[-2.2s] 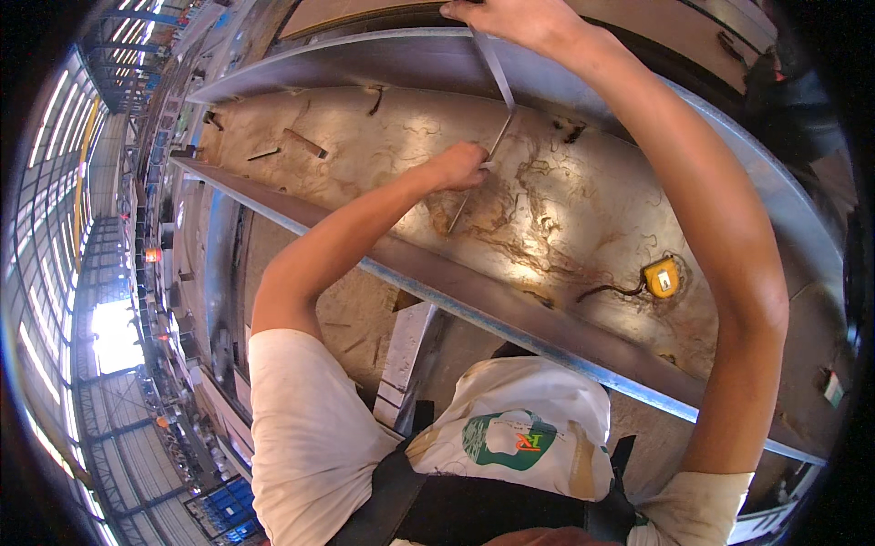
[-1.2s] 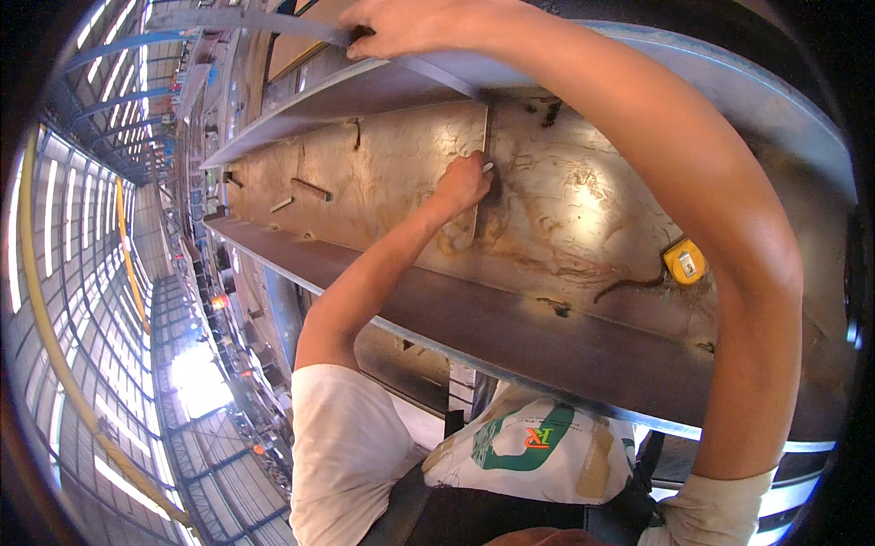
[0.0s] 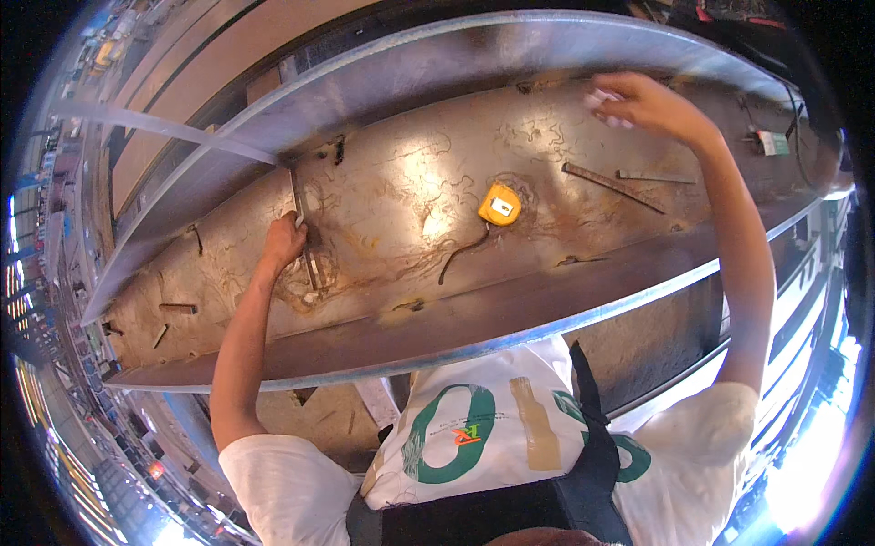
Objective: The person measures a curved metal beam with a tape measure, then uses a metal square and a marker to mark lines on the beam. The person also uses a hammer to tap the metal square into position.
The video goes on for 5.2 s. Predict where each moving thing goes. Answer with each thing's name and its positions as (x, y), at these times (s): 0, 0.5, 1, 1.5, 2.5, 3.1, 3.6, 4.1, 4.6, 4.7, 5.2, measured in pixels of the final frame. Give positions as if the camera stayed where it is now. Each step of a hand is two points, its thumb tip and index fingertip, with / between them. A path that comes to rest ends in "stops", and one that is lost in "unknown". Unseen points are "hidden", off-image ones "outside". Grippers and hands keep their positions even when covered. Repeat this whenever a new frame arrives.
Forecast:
L-shaped metal square: (280, 162) (228, 223) (247, 475) (398, 462) (464, 445) (469, 440) (475, 418) (473, 424) (472, 429) (469, 426) (473, 421)
thin steel rod: (656, 177) (652, 169) (610, 115) (271, 186) (276, 169) (273, 169) (270, 175) (274, 173) (259, 176) (255, 178) (243, 184)
small white chalk marker: (299, 221) (227, 310) hidden hidden hidden hidden hidden hidden hidden hidden hidden
left hand: (302, 226)/(294, 220) (231, 310)/(222, 307) (317, 511)/(321, 510) (415, 467)/(427, 465) (478, 448)/(487, 443) (483, 439)/(492, 433) (488, 417)/(496, 413) (484, 424)/(493, 421) (482, 431)/(492, 426) (480, 429)/(490, 425) (484, 424)/(493, 419)
right hand: (595, 107)/(588, 97) (662, 167)/(643, 145) (614, 101)/(595, 73) (268, 174)/(268, 155) (272, 161)/(271, 145) (269, 162)/(276, 133) (318, 155)/(318, 141) (263, 166)/(264, 148) (248, 172)/(251, 155) (245, 174)/(248, 160) (232, 182)/(233, 161)

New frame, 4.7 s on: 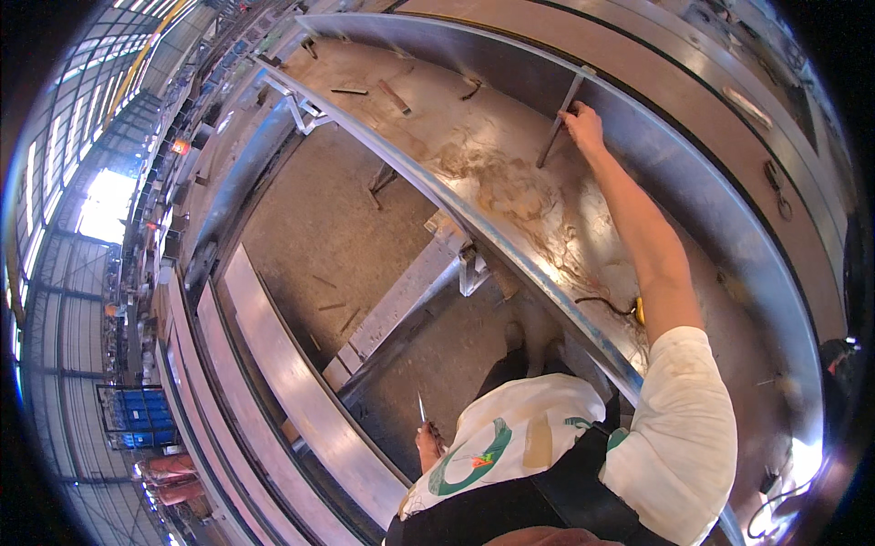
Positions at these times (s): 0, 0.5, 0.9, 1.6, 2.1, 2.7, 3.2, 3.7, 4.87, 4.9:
L-shaped metal square: (421, 408) (428, 409) (428, 406) (429, 408) (431, 409) (449, 387) (444, 426) (452, 445) (297, 342) (295, 335)
thin steel rod: (561, 121) (547, 113) (544, 112) (536, 110) (525, 114) (525, 114) (525, 114) hidden hidden hidden
long flat steel bar: hidden hidden hidden hidden hidden (697, 389) (654, 325) (239, 351) (301, 239) (304, 235)
left hand: (424, 419)/(433, 426) (431, 420)/(439, 426) (430, 417)/(438, 422) (431, 419)/(439, 423) (432, 421)/(438, 429) (450, 395)/(453, 402) (462, 417)/(467, 425) (446, 443)/(454, 446) (311, 358)/(317, 366) (308, 352)/(314, 360)
right hand: (560, 111)/(567, 109) (546, 103)/(557, 96) (545, 103)/(556, 95) (536, 99)/(550, 92) (548, 118)/(551, 112) (690, 389)/(701, 367) (689, 291)/(690, 270) (406, 189)/(410, 175) (340, 227)/(346, 230) (340, 226)/(346, 229)

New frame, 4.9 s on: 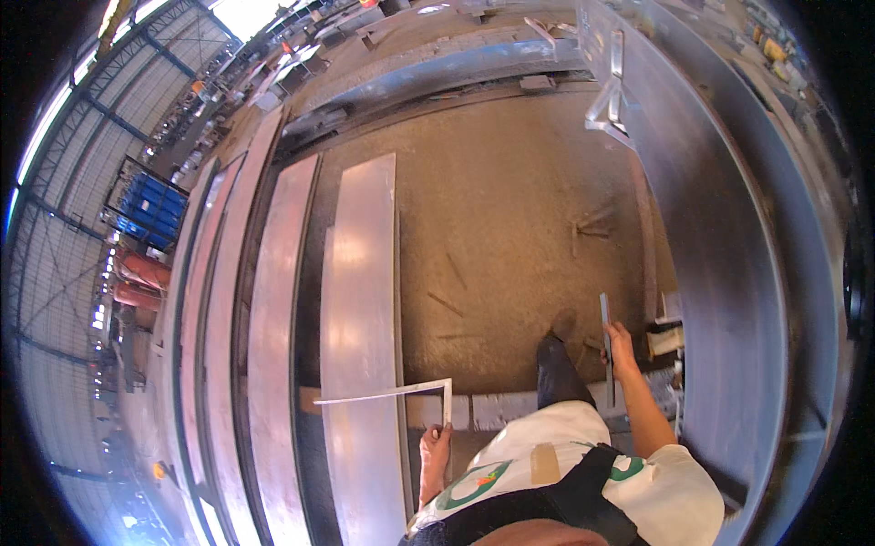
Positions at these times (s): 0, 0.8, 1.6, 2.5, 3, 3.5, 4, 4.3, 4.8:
L-shaped metal square: (437, 384) (417, 192) outside (654, 12) (656, 33) (655, 42) stops
long flat steel bar: (608, 347) (605, 248) (670, 34) (676, 86) (680, 65) (671, 72) stops
small white chalk marker: hidden hidden hidden (631, 13) (630, 34) (630, 42) stops
left hand: (450, 426)/(446, 433) (427, 222)/(420, 228) outside (632, 14)/(629, 13) (633, 34)/(629, 32) (631, 43)/(629, 39) stops
right hand: (607, 324)/(604, 328) (598, 244)/(607, 249) (665, 35)/(672, 34) (669, 83)/(674, 84) (678, 64)/(684, 69) (674, 76)/(680, 79) stops

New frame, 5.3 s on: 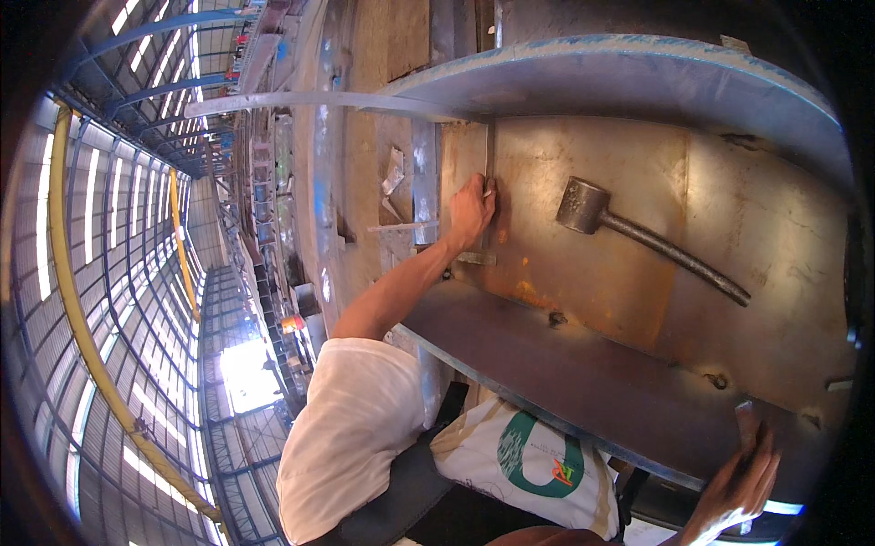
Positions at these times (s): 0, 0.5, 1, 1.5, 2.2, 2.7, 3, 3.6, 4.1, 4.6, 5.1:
L-shaped metal square: (479, 119) (473, 121) (472, 122) (471, 121) (493, 123) (427, 141) (426, 131) (431, 140) (378, 139) (440, 117) (473, 120)
long flat steel bar: (748, 457) (734, 453) (716, 456) (726, 447) (730, 403) (496, 218) (479, 190) (458, 209) (447, 213) (509, 230) (570, 274)
small white chalk marker: (488, 194) (482, 196) (479, 196) (480, 196) (496, 180) (446, 188) (410, 161) (303, 91) (323, 87) (345, 83) (370, 80)
left hand: (493, 182)/(482, 188) (486, 187)/(476, 191) (484, 189)/(474, 192) (481, 192)/(474, 190) (492, 190)/(488, 183) (438, 201)/(444, 186) (433, 210)/(436, 198) (294, 119)/(320, 92) (218, 153)/(252, 159) (306, 119)/(300, 107) (347, 118)/(376, 107)
right hand: (757, 438)/(770, 426) (753, 441)/(765, 437) (741, 434)/(754, 432) (739, 438)/(753, 438) (694, 395)/(721, 373) (444, 194)/(473, 196) (437, 170)/(462, 163) (422, 181)/(447, 173) (419, 199)/(422, 179) (492, 207)/(503, 191) (547, 250)/(573, 278)

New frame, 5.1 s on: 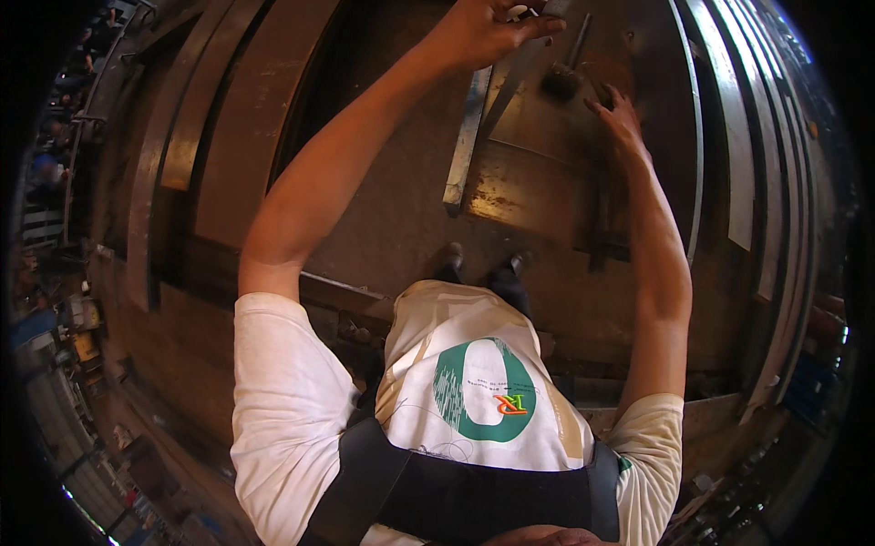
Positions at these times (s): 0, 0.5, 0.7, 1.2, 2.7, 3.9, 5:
L-shaped metal square: (495, 116) (493, 126) (488, 131) (490, 135) (489, 130) (486, 129) outside
long flat steel bar: (602, 102) (585, 131) stops
small white chalk marker: (520, 12) (492, 39) (482, 47) (479, 57) (454, 78) (452, 89) outside
left hand: (566, 21)/(551, 18) (532, 48)/(521, 46) (523, 55)/(508, 53) (520, 54)/(519, 51) (495, 77)/(495, 67) (498, 77)/(485, 71) outside
right hand: (595, 98)/(608, 82) (554, 168)/(552, 142) (554, 175)/(549, 151) (550, 181)/(546, 157) (547, 182)/(543, 156) (540, 173)/(536, 162) (631, 75)/(628, 47)

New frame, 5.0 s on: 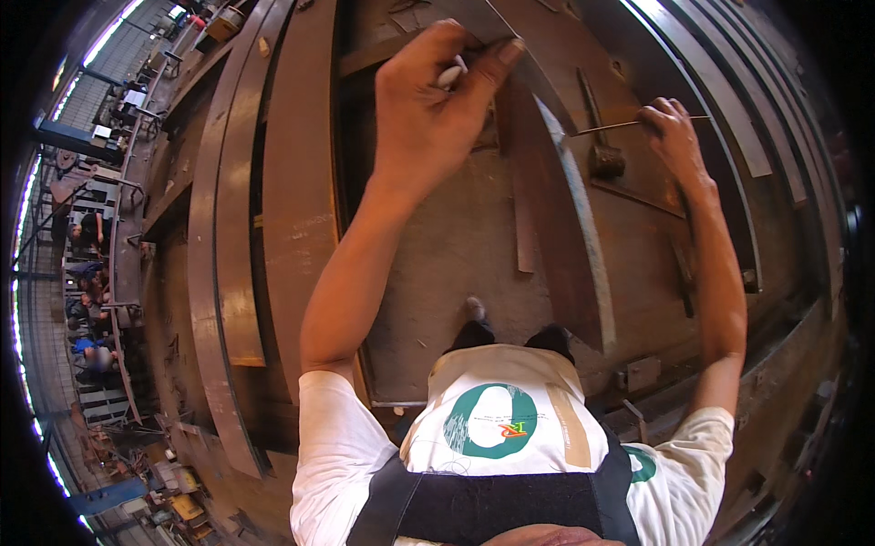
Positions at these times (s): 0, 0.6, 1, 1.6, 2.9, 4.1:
L-shaped metal square: (562, 123) (544, 44) (508, 38) (499, 45) (498, 43) (573, 60)
small white chalk marker: (450, 75) outside outside outside outside (493, 12)
left hand: (511, 56)/(497, 55) outside outside outside outside outside
right hand: (656, 135)/(642, 108) (621, 60)/(610, 41) (558, 59)/(549, 51) (547, 74)/(540, 68) (546, 69)/(540, 62) (479, 185)/(484, 182)

